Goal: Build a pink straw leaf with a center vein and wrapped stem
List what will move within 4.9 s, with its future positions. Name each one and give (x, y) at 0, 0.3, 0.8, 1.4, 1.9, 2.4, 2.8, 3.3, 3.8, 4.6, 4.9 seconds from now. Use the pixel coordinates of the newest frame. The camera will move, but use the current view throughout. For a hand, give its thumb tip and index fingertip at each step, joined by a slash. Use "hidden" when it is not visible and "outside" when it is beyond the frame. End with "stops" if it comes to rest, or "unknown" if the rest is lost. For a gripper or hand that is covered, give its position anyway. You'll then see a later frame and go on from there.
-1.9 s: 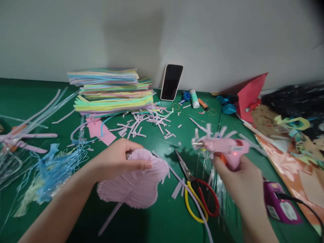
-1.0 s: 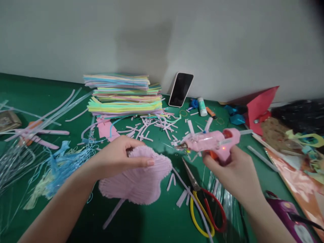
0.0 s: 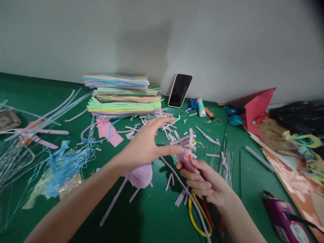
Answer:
pink hot glue gun: (187, 154) (188, 151) (187, 152) (189, 150) (197, 151) (200, 151) (202, 151) (204, 153) (200, 154) (204, 155) (207, 156)
left hand: (181, 149)/(175, 121) (183, 145)/(182, 137) (187, 145)/(185, 147) (193, 147)/(181, 140) (190, 144)/(178, 142) (179, 145)/(180, 149) (180, 146)/(183, 149) (192, 146)/(190, 148) (187, 148)/(187, 152) (200, 151)/(199, 150) (193, 153)/(194, 151)
right hand: (192, 160)/(182, 169) (192, 158)/(181, 166) (190, 158)/(180, 164) (187, 157)/(180, 162) (186, 155)/(190, 165) (189, 155)/(193, 164) (191, 156)/(193, 163) (195, 156)/(192, 161) (199, 161)/(188, 163) (201, 161)/(203, 175) (205, 162)/(199, 171)

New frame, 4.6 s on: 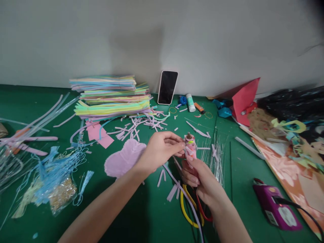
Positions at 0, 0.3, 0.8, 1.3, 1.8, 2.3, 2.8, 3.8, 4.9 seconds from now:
pink hot glue gun: (190, 148) (192, 149) (188, 149) (186, 148) (193, 147) (201, 150) (213, 150) (212, 150) (221, 158)
short curved pink pipe-cleaner scrap: hidden hidden hidden hidden (186, 142) (191, 144) (200, 132) (195, 140) (190, 136)
left hand: (185, 145)/(184, 144) (179, 148)/(180, 146) (188, 148)/(183, 146) (180, 147)/(181, 147) (192, 153)/(187, 144) (191, 150)/(191, 146) (199, 136)/(203, 134) (188, 138)/(190, 141) (185, 133)/(186, 132)
right hand: (186, 155)/(191, 168) (190, 155)/(186, 164) (184, 159)/(186, 167) (185, 159)/(182, 162) (211, 149)/(191, 160) (220, 151)/(195, 160) (223, 151)/(197, 154) (227, 153)/(200, 153) (242, 161)/(209, 171)

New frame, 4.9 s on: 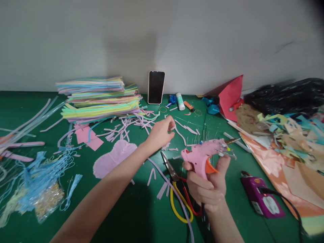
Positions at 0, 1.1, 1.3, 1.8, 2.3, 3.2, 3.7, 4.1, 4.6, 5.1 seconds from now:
pink pipe-cleaner leaf with stem: (115, 161) (115, 161) (115, 161) (115, 161) (115, 161) (104, 189) (105, 212) (110, 206) (111, 201) (111, 201)
pink hot glue gun: (204, 153) (198, 148) (189, 144) (196, 145) (216, 149) (178, 151) (183, 158) stops
long pink pipe cleaner: (173, 188) (175, 190) (176, 190) (170, 196) stops
left hand: (173, 132)/(174, 131) (155, 160)/(150, 156) (160, 165)/(155, 157) (167, 163)/(167, 149) (145, 139)/(145, 143) (127, 166)/(120, 162) (134, 184)/(130, 182) (140, 184)/(136, 183) (140, 181)/(136, 181) (141, 181)/(136, 181)
right hand: (224, 155)/(191, 166) (173, 159)/(176, 154) (167, 160)/(168, 150) (170, 161)/(173, 153) (190, 155)/(193, 158) (163, 160)/(175, 171) (177, 172)/(191, 178) (181, 172)/(195, 178) stops

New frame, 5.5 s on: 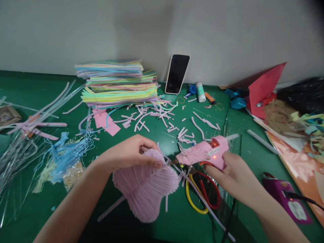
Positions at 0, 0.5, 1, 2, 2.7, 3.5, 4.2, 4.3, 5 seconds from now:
pink pipe-cleaner leaf with stem: (145, 183) (145, 181) (145, 178) (144, 175) (132, 171) (127, 178) (136, 168) stops
pink hot glue gun: (206, 153) (206, 152) (209, 151) (211, 152) (213, 146) (199, 146) hidden hidden hidden
long pink pipe cleaner: (195, 188) (195, 188) (195, 188) (195, 188) (195, 188) (187, 152) (186, 150) (186, 151) (182, 150)
left hand: (166, 166)/(158, 166) (162, 164)/(157, 164) (163, 161)/(157, 160) (160, 158)/(157, 156) (143, 152)/(142, 147) (148, 160)/(144, 157) (157, 149)/(156, 142) (156, 148)/(158, 142) (156, 145)/(159, 141)
right hand: (205, 163)/(222, 172) (207, 162)/(224, 171) (208, 162)/(226, 170) (210, 164)/(229, 173) (200, 154)/(216, 163) (176, 150)/(174, 149) (183, 150)/(179, 153) (182, 150)/(179, 154) (179, 148)/(177, 156)

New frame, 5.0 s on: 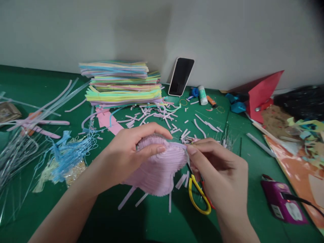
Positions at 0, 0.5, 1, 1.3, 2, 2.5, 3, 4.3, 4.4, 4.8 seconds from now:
pink pipe-cleaner leaf with stem: (154, 166) (153, 167) (152, 164) (152, 162) (157, 161) (156, 160) (159, 160) (166, 163) stops
long pink pipe cleaner: (191, 151) (189, 151) (193, 157) (190, 151) (189, 149) (187, 146) (188, 148) (201, 152) stops
left hand: (167, 145)/(169, 142) (166, 145)/(171, 145) (166, 143)/(166, 143) (163, 138)/(165, 118) (148, 120)/(141, 124) (128, 110)/(123, 133) (168, 146)/(162, 116) (177, 154)/(162, 110) stops
right hand: (189, 149)/(187, 157) (188, 150)/(186, 156) (193, 148)/(187, 139) (189, 153)/(189, 143) (181, 153)/(188, 146) (182, 153)/(188, 146) (185, 153)/(189, 146) (181, 143)/(183, 142) (185, 137)/(183, 138) (200, 127)/(201, 128)

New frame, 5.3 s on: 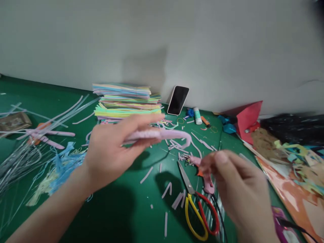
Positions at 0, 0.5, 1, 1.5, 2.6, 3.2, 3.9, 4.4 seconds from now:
pink pipe-cleaner leaf with stem: (144, 135) (152, 149) (157, 149) (160, 146) (187, 184) (170, 183) stops
long pink pipe cleaner: (186, 137) (182, 187) (187, 178) (186, 165) (158, 152) (163, 153) (164, 156) (164, 158)
left hand: (154, 139)/(162, 118) (161, 193)/(186, 182) (168, 189)/(177, 175) (168, 172)/(177, 160) (187, 155)/(188, 139) (182, 157)/(177, 148) (181, 162)/(175, 155) (181, 164)/(177, 163)

